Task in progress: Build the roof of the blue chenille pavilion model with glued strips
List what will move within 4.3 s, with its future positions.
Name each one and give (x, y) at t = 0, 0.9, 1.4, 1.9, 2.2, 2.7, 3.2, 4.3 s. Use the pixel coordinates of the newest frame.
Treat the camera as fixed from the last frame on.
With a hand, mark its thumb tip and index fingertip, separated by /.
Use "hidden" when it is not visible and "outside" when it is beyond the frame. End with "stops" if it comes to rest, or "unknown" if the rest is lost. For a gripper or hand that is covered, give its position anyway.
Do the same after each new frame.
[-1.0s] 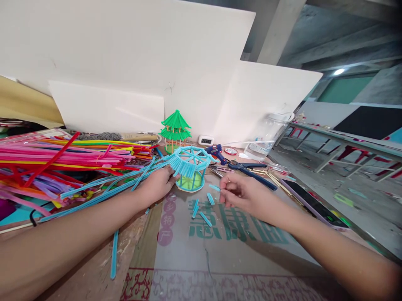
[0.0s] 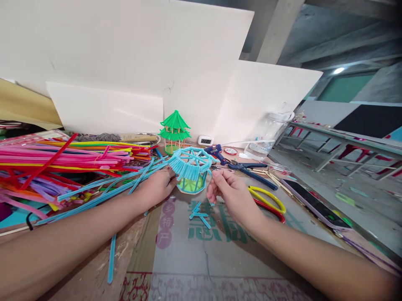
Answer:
right hand: (212, 172)/(213, 184) (210, 177)/(212, 183) (211, 175)/(213, 187) (210, 172)/(211, 188) (209, 172)/(209, 187) (212, 174)/(208, 189) (207, 179)/(204, 191) (209, 191)/(208, 175)

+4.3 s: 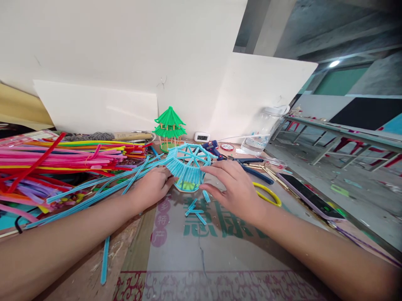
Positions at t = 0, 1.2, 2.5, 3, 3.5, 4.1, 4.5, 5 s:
left hand: (175, 177)/(170, 184) (177, 178)/(174, 182) (174, 175)/(180, 171) (172, 180)/(180, 178) unknown
right hand: (203, 187)/(202, 171) (206, 186)/(201, 173) (204, 200)/(207, 196) (223, 171)/(213, 165) (222, 172)/(215, 176) (255, 145)/(264, 158) (206, 191)/(204, 165) (205, 187)/(205, 165)

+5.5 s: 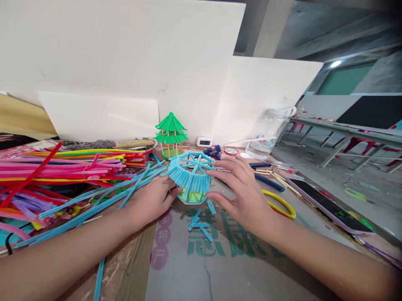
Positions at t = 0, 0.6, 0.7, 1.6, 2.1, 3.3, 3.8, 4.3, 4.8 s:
left hand: (179, 188)/(175, 195) (179, 188)/(178, 192) (179, 188)/(177, 192) (179, 188)/(176, 193) (179, 188)/(176, 193) (178, 191)/(184, 188) (178, 190)/(187, 186) (177, 191)/(186, 188) (176, 192)/(183, 190)
right hand: (209, 193)/(208, 174) (209, 192)/(206, 175) (208, 194)/(206, 172) (209, 193)/(206, 175) (213, 194)/(206, 180) (216, 189)/(212, 189) (216, 193)/(211, 194) (211, 202)/(205, 201) (211, 207)/(200, 197)

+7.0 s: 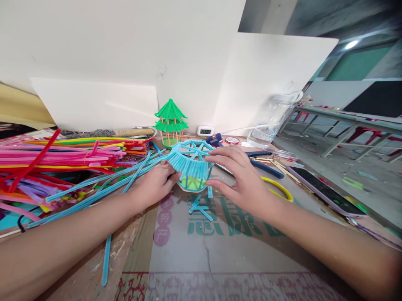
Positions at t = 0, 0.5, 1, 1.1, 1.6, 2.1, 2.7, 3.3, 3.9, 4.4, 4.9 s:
blue chenille pavilion model: (192, 166) (191, 165) (189, 162) (190, 162) (193, 160) (187, 154) stops
long blue chenille stem: hidden hidden hidden hidden hidden (116, 203) (87, 213) (195, 184) (196, 178) (220, 168) (244, 184)
left hand: (180, 174)/(176, 183) (181, 175)/(178, 181) (176, 169)/(175, 170) (176, 169)/(175, 171) (174, 169)/(176, 169) (146, 159)/(147, 164) (143, 159)/(142, 165) (188, 183)/(191, 185) (184, 181)/(185, 183) (181, 178)/(179, 182) (186, 181)/(185, 184)
right hand: (208, 182)/(205, 161) (208, 182)/(205, 160) (213, 174)/(213, 173) (210, 176)/(209, 175) (209, 177)/(207, 177) (206, 179)/(198, 175) (206, 180)/(200, 179) (210, 191)/(201, 182) (225, 178)/(218, 178) (262, 156)/(267, 162) (228, 170)/(221, 168)

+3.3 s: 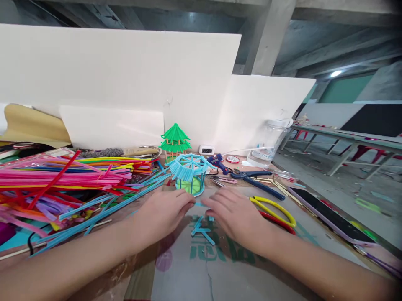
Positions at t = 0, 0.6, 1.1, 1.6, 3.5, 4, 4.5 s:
long blue chenille stem: (197, 205) (198, 199) (220, 189) (243, 207) (226, 212) (226, 210) hidden
short blue chenille strip: (211, 217) (211, 217) (211, 217) (211, 217) (211, 217) (204, 223) (198, 225)
left hand: (190, 204)/(193, 205) (186, 202)/(187, 203) (183, 198)/(181, 202) (188, 202)/(187, 205) (198, 228)/(211, 222) (203, 239)/(209, 229) (199, 221)/(205, 215)
right hand: (212, 213)/(202, 203) (225, 199)/(218, 200) (260, 178)/(266, 183) (227, 192)/(222, 190) (223, 218)/(213, 212) (223, 220)/(213, 211) unknown

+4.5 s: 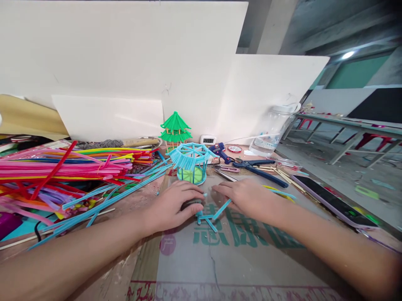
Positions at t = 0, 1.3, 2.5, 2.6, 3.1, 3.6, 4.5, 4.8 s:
long blue chenille stem: hidden (252, 181) (248, 185) (246, 186) (248, 188) (245, 187) (245, 183) (246, 183)
short blue chenille strip: (201, 212) (203, 188) stops
left hand: (203, 208)/(208, 203) (200, 192)/(202, 190) (201, 192)/(203, 201) (202, 194)/(203, 202) (200, 194)/(203, 199) (197, 186)/(195, 189) (198, 192)/(198, 192) (200, 191)/(200, 192)

